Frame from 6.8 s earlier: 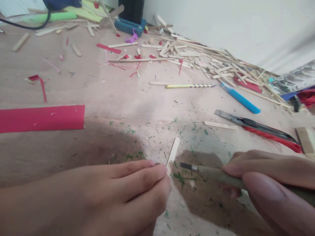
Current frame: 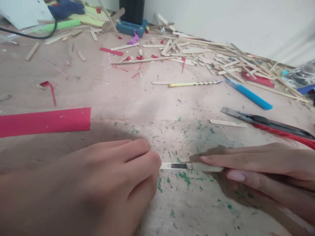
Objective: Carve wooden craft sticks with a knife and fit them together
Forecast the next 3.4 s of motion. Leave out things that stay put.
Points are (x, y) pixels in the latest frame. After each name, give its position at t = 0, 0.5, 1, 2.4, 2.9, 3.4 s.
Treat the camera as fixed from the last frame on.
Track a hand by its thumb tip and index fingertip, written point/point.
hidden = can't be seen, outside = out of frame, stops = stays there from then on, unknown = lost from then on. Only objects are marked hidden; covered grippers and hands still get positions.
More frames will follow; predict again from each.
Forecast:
left hand: (142, 181)/(156, 179) (130, 172)/(143, 164) (132, 178)/(143, 161) (130, 170)/(144, 160) (127, 176)/(148, 173) (124, 177)/(145, 175)

